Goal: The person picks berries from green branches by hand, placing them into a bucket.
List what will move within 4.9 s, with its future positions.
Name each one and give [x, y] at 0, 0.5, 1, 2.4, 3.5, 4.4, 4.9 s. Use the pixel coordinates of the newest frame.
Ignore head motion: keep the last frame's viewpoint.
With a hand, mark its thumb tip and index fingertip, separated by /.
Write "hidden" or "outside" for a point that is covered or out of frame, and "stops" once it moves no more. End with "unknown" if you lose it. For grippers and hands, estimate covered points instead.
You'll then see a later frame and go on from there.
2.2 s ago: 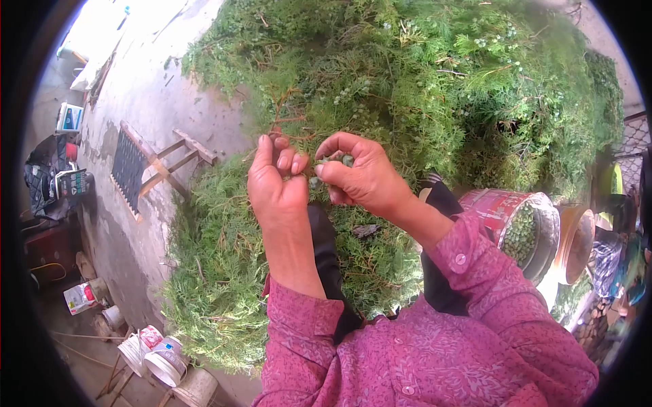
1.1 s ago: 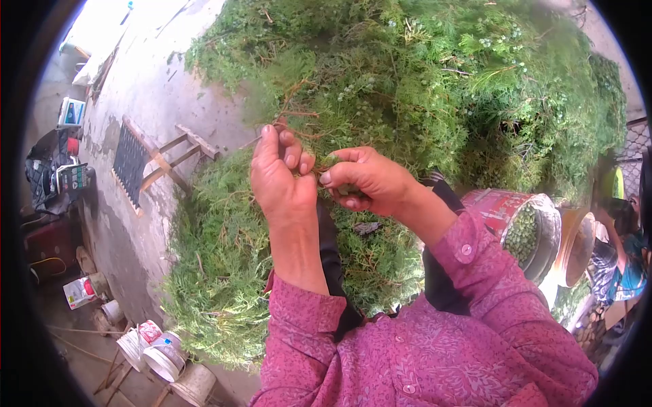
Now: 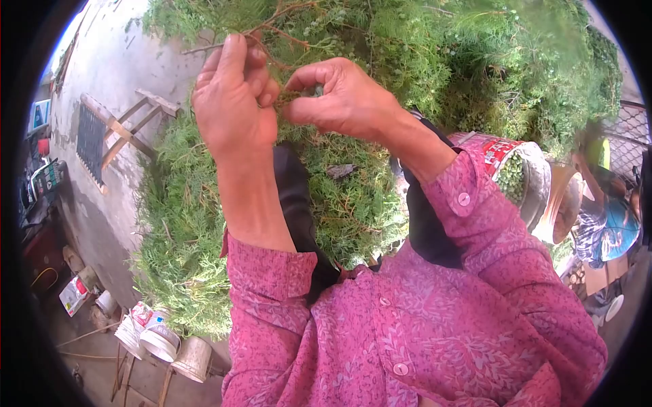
green cypress branch: hidden hidden hidden [322, 76] [258, 42] [249, 34] [195, 56]
left hand: [233, 36]/[248, 43] [231, 39]/[247, 50] [386, 269]/[376, 240] [369, 115]/[348, 103] [205, 55]/[226, 39] [207, 41]/[227, 26] [146, 71]/[162, 56]
right hand: [290, 110]/[289, 101] [319, 82]/[324, 73] [538, 185]/[547, 176] [346, 66]/[349, 60] [305, 61]/[300, 58] [272, 67]/[276, 65] [276, 132]/[260, 137]

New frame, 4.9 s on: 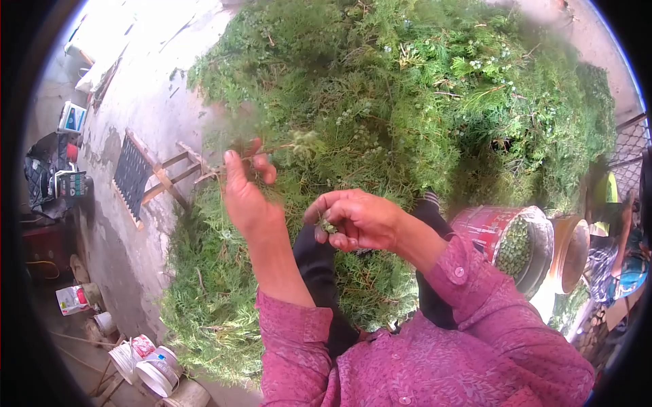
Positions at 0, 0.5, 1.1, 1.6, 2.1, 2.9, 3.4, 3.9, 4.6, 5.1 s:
green cypress branch: [267, 148] [291, 166] [306, 164] [310, 166] [313, 153] [345, 172] [321, 177] [334, 176] [327, 177] [346, 215]
handful of green berries: [330, 225] hidden hidden [336, 197] [386, 165] [398, 150] [392, 169] hidden hidden hidden
left hand: [227, 150]/[239, 139] [289, 156]/[286, 153] [302, 161]/[299, 167] [306, 163]/[304, 170] [302, 150]/[290, 150] [311, 151]/[317, 153] [282, 140]/[288, 151] [300, 138]/[307, 148] [293, 142]/[293, 157] [306, 189]/[306, 202]
right hand: [327, 217]/[313, 219] [324, 206]/[319, 206] [322, 205]/[326, 193] [327, 200]/[333, 189] [386, 151]/[371, 153] [394, 129]/[390, 137] [385, 149]/[374, 148] [369, 152]/[366, 153] [343, 175]/[344, 160] [370, 200]/[368, 202]

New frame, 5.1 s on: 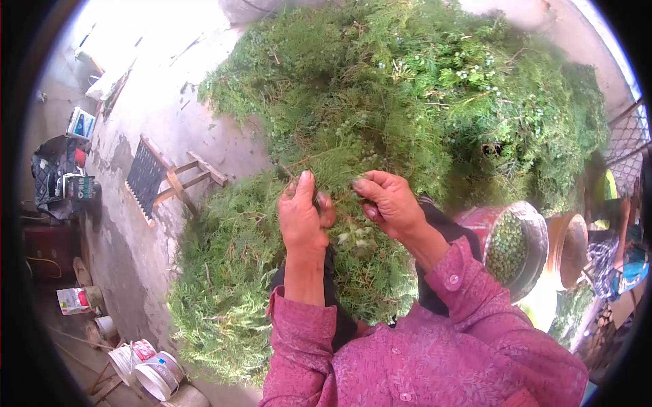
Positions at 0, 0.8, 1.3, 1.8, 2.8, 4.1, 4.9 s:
green cypress branch: [338, 195] [371, 359] [343, 367] [319, 376] [314, 378] [307, 372] [319, 392]
handful of green berries: hidden hidden hidden hidden [387, 392] [376, 399] outside
left hand: [306, 174]/[306, 185] [321, 350]/[330, 357] [294, 361]/[305, 368] [253, 376]/[270, 379] [251, 384]/[270, 384] [250, 378]/[270, 378] [265, 404]/[283, 399]
right hand: [357, 182]/[356, 184] [460, 357]/[469, 333] [385, 391]/[386, 382] [392, 405]/[382, 386] [365, 406]/[368, 393] [363, 398]/[353, 392] outside/[355, 402]

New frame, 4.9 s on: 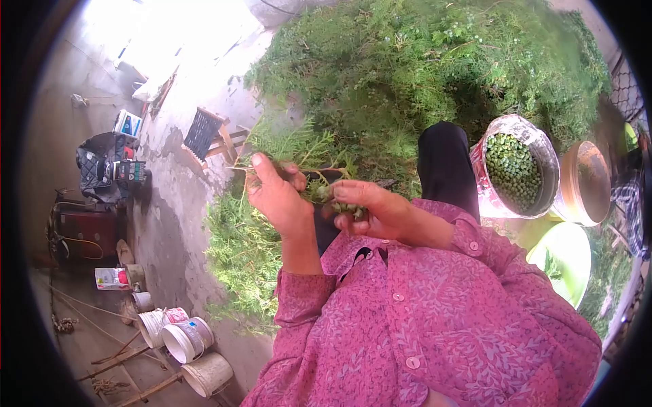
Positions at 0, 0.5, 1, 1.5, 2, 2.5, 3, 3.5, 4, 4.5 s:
green cypress branch: [297, 163] [264, 162] hidden hidden hidden hidden hidden hidden hidden hidden
green cypress branch: hidden hidden hidden hidden hidden hidden [347, 109] [353, 73] [320, 65] [347, 59]
handful of green berries: [348, 211] [361, 217] hidden hidden hidden hidden hidden hidden hidden hidden
left hand: [254, 156]/[269, 164] [220, 169]/[229, 174] [256, 254]/[244, 256] [281, 160]/[271, 164] [348, 116]/[339, 116] [327, 84]/[319, 83] [332, 86]/[324, 85] [334, 85]/[330, 88] [326, 68]/[326, 65] [353, 67]/[351, 63]
right hand: [336, 193]/[331, 199] [350, 213]/[338, 211] [522, 170]/[529, 158] [410, 104]/[410, 93] [356, 128]/[352, 127] [323, 123]/[323, 116] [355, 113]/[354, 113] [358, 56]/[362, 52] [336, 86]/[329, 75] [362, 49]/[367, 45]

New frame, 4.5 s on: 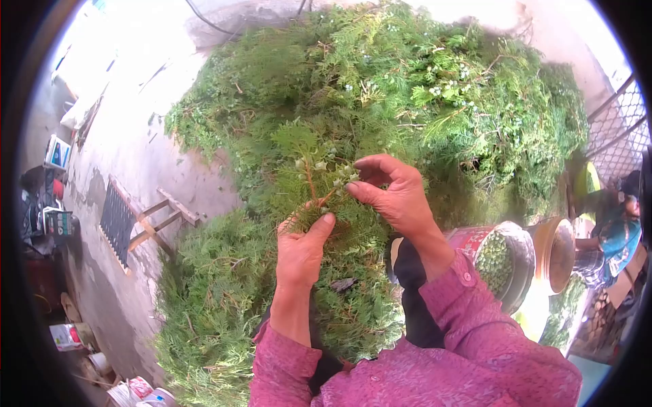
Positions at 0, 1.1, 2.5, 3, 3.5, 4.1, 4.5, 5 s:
green cypress branch: [318, 193] [317, 219] [298, 225] [288, 229] [289, 229] [275, 226] [270, 224] [277, 223]
left hand: [330, 216]/[326, 200] [308, 223]/[308, 199] [288, 221]/[293, 222] [280, 222]/[283, 224] [280, 224]/[283, 226] [269, 224]/[273, 227] [260, 218]/[265, 223] [267, 218]/[270, 218]
right hand: [352, 184]/[359, 168] [331, 214]/[317, 204] [342, 202]/[335, 200] [318, 206]/[309, 216] [319, 229]/[309, 228] [342, 191]/[340, 182] [322, 198]/[318, 196] [329, 189]/[321, 191]

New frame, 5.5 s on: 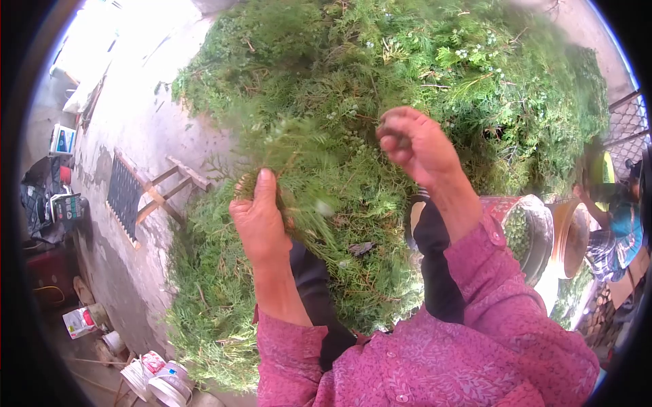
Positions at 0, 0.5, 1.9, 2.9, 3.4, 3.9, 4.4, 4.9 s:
green cypress branch: [285, 178] [291, 174] [292, 167] [241, 174] [239, 172] [223, 177] [321, 164] [325, 168]
handful of green berries: [395, 139] [365, 178] [361, 170] [334, 231] [331, 233] [355, 192] [392, 144] [380, 158]
left hand: [263, 168]/[269, 170] [272, 165]/[280, 168] [289, 161]/[281, 155] [238, 161]/[241, 170] [234, 162]/[235, 167] [220, 171]/[226, 182] [330, 180]/[322, 171] [335, 185]/[329, 170]
right hand: [392, 115]/[388, 115] [349, 159]/[344, 163] [349, 146]/[351, 156] [313, 255]/[316, 252] [311, 256]/[319, 252] [350, 197]/[342, 198] [392, 113]/[381, 118] [365, 167]/[357, 161]

